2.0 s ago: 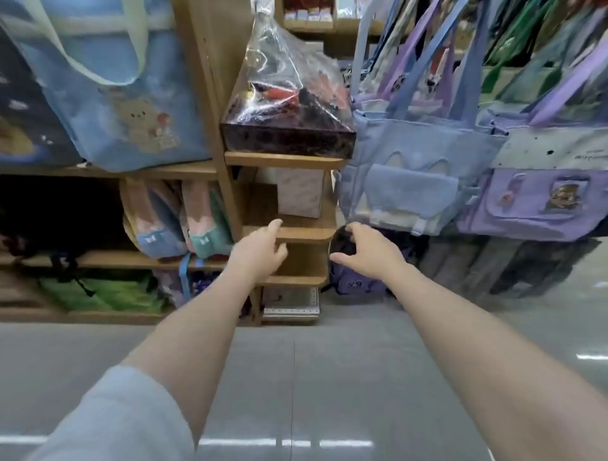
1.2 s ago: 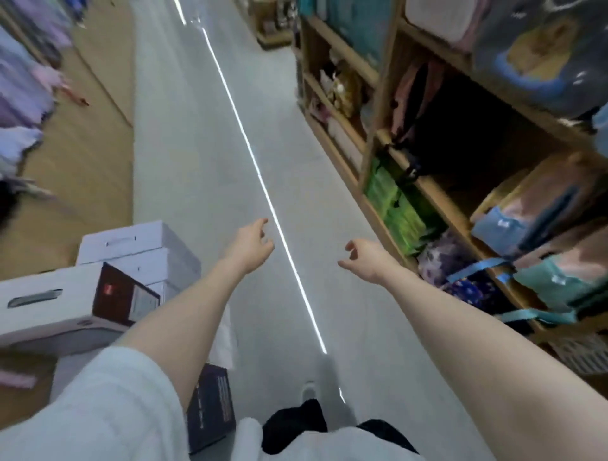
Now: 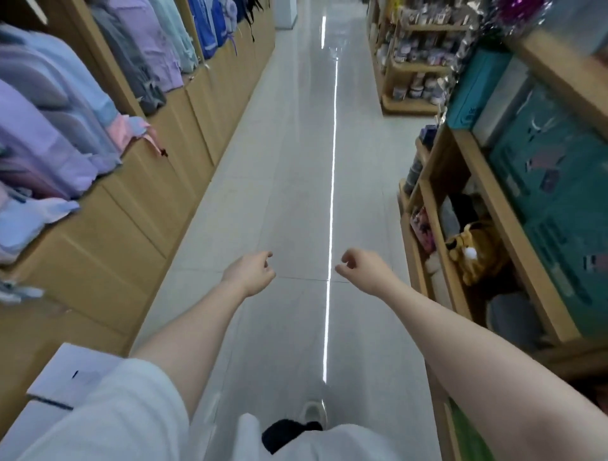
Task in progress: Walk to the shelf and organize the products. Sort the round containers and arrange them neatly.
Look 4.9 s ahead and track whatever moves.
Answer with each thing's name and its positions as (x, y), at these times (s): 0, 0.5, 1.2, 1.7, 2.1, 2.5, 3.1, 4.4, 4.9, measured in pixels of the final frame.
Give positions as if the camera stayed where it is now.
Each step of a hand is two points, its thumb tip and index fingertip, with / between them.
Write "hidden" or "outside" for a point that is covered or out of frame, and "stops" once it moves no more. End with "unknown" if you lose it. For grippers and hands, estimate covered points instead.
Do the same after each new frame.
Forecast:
left hand: (269, 267)/(270, 251) (362, 131)/(363, 128) (335, 64)/(333, 66) (388, 23)/(388, 25) outside outside outside outside outside
right hand: (335, 264)/(343, 260) (400, 132)/(406, 136) (364, 60)/(365, 64) (406, 22)/(408, 28) outside outside outside outside outside

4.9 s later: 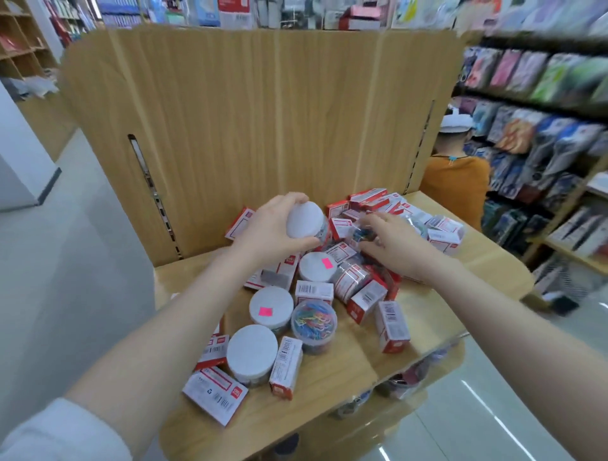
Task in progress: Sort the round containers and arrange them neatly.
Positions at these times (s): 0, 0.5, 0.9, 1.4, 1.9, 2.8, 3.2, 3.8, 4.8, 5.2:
white-lidded tub of silver clips: (307, 221) (315, 211) (317, 209) (313, 210) (309, 212) (213, 215) (168, 235) (171, 259) (160, 269) (160, 269)
clear clip tub with pink sticker: (359, 233) (365, 228) (389, 189) (333, 183) (208, 227) (199, 254) (201, 253) stops
white-lidded tub with pink sticker: (271, 309) (271, 309) (271, 309) (271, 309) (271, 309) (271, 309) (271, 309) (273, 312) (245, 310) (232, 309)
large flat red-and-white staple box: (194, 314) (194, 314) (194, 314) (194, 314) (194, 314) (194, 314) (194, 314) (194, 314) (192, 316) (191, 290)
left hand: (319, 236)/(308, 195) (319, 215)/(304, 186) (315, 212)/(302, 200) (329, 208)/(303, 177) (223, 245)/(197, 217) (211, 268)/(187, 240) (145, 270)/(151, 246) (186, 268)/(171, 242) (183, 273)/(152, 249) (178, 381)/(171, 306)
right hand: (357, 240)/(356, 220) (347, 235)/(356, 209) (370, 201)/(386, 185) (317, 206)/(330, 182) (299, 214)/(314, 204) (216, 226)/(235, 210) (174, 250)/(190, 228) (277, 327)/(250, 313) (202, 325)/(200, 304) (197, 313)/(198, 281)

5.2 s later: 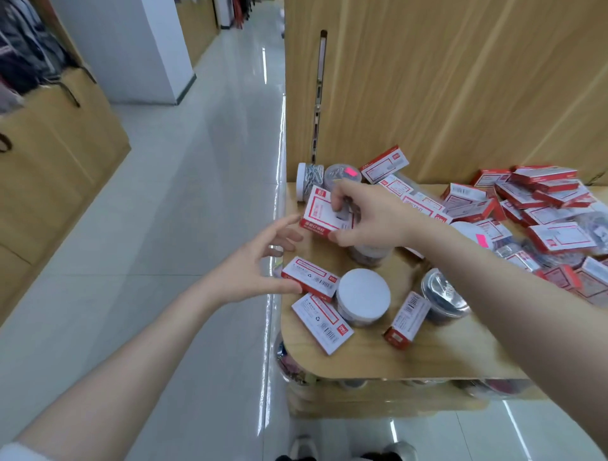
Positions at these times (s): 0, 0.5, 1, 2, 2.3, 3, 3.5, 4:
white-lidded tub of silver clips: (310, 181) (310, 181) (305, 180) (312, 202) stops
white-lidded tub with pink sticker: (369, 253) (369, 253) (369, 253) (370, 242) (344, 227) stops
large flat red-and-white staple box: (326, 213) (376, 196) (366, 195) (418, 205) hidden hidden hidden hidden
small flat red-and-white barcode box: (310, 277) (314, 265) (315, 265) (315, 265) (315, 265) (333, 226) (359, 215) (538, 183)
small flat red-and-white barcode box: (322, 322) (322, 322) (322, 322) (322, 322) (322, 322) (322, 322) (305, 290) (473, 203)
left hand: (304, 289)/(310, 222) (317, 275)/(318, 250) (310, 188)/(292, 162) (382, 253)/(384, 219) (339, 240)/(344, 214) (319, 301)/(305, 279) (318, 321)/(323, 267) (507, 229)/(507, 179)
right hand: (326, 237)/(336, 207) (372, 209)/(382, 191) (365, 208)/(374, 187) (406, 220)/(431, 193) (368, 242)/(361, 243) (346, 247)/(343, 230) (369, 230)/(366, 215) (540, 202)/(540, 181)

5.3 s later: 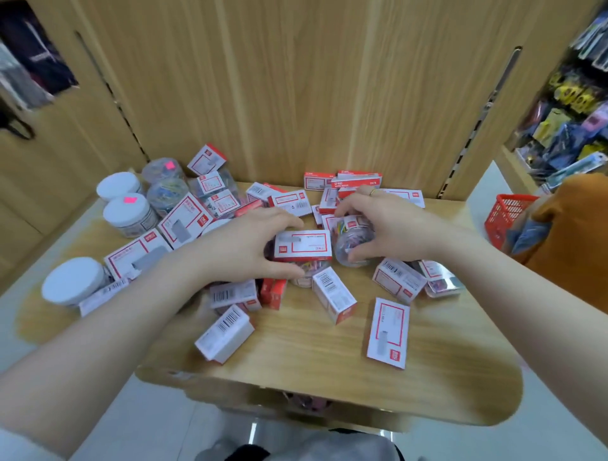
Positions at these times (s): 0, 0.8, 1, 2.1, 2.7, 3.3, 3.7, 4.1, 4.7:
clear round tub of colored clips: (309, 271) (308, 259) (311, 254) (36, 241) outside outside (30, 251) (66, 252) (66, 252)
clear clip tub with white price label: (353, 240) (370, 210) (367, 202) (81, 219) (69, 236) (102, 236) (111, 236) (124, 231) (124, 231)
small flat red-and-white staple box: (303, 244) (331, 225) (331, 225) hidden hidden hidden hidden hidden hidden
left hand: (310, 274)/(309, 226) (315, 288)/(333, 249) (318, 275)/(334, 229) (65, 260)/(90, 217) (36, 300)/(71, 215) (32, 305)/(73, 214) (44, 284)/(72, 224) (52, 301)/(83, 233) (64, 281)/(77, 247)
right hand: (345, 257)/(333, 213) (361, 214)/(375, 182) (365, 194)/(369, 185) (88, 200)/(104, 193) (140, 252)/(143, 240) (114, 237)/(131, 215) (107, 223)/(133, 224) (131, 214)/(146, 208) (129, 277)/(165, 253)

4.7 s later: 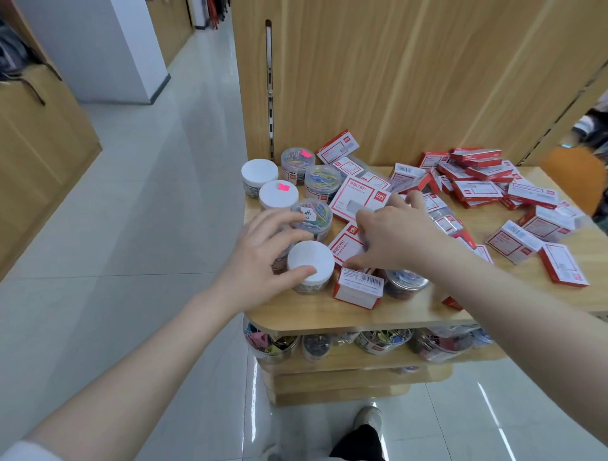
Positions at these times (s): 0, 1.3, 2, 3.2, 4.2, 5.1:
large flat red-and-white staple box: (349, 246) (560, 179) (528, 173) (531, 178) stops
small thick red-and-white box: (358, 287) (495, 183) (508, 214) stops
rectangular clear case of colored clips: (600, 212) (600, 212) (600, 212) (469, 147) (354, 256) (354, 256)
clear tub of bright clips with pink sticker: hidden (436, 229) (436, 229) (436, 229) (369, 202) (351, 218)
left hand: (316, 263)/(313, 230) (494, 179)/(493, 169) (528, 210)/(513, 198) (472, 163)/(453, 139) (378, 214)/(354, 213) (334, 149)/(335, 133)
right hand: (339, 257)/(367, 230) (579, 166)/(570, 163) (538, 170)/(542, 164) (497, 217)/(481, 202) (372, 184)/(371, 180) (340, 174)/(360, 161)

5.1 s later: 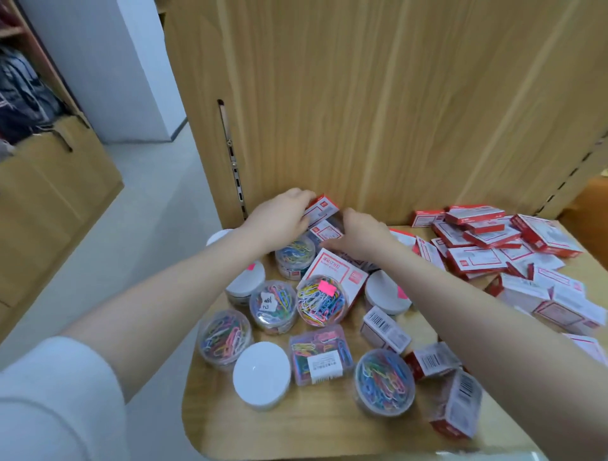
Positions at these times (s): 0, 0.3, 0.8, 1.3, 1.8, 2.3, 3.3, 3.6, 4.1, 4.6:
large flat red-and-white staple box: (337, 274) (337, 274) (338, 267) (557, 222) stops
small flat red-and-white staple box: (321, 209) (327, 215) (326, 184) (443, 218) (489, 250) (510, 264) hidden hidden hidden hidden
small red-and-white staple box: hidden hidden hidden hidden hidden hidden (407, 259) (408, 228) (424, 209) (432, 214)
left hand: (310, 215)/(313, 195) (326, 220)/(312, 211) (322, 176)/(318, 178) (443, 208)/(443, 207) (495, 246)/(487, 230) (490, 298)/(479, 277) (370, 267)/(363, 251) (356, 264)/(343, 239) (369, 266)/(345, 230) (340, 269)/(348, 225)
right hand: (319, 241)/(343, 223) (329, 246)/(344, 238) (342, 267)/(362, 266) (577, 219)/(568, 221) (574, 228)/(566, 225) (516, 245)/(508, 215) (423, 263)/(396, 246) (412, 218)/(404, 210) (415, 204)/(411, 188) (374, 252)/(363, 227)

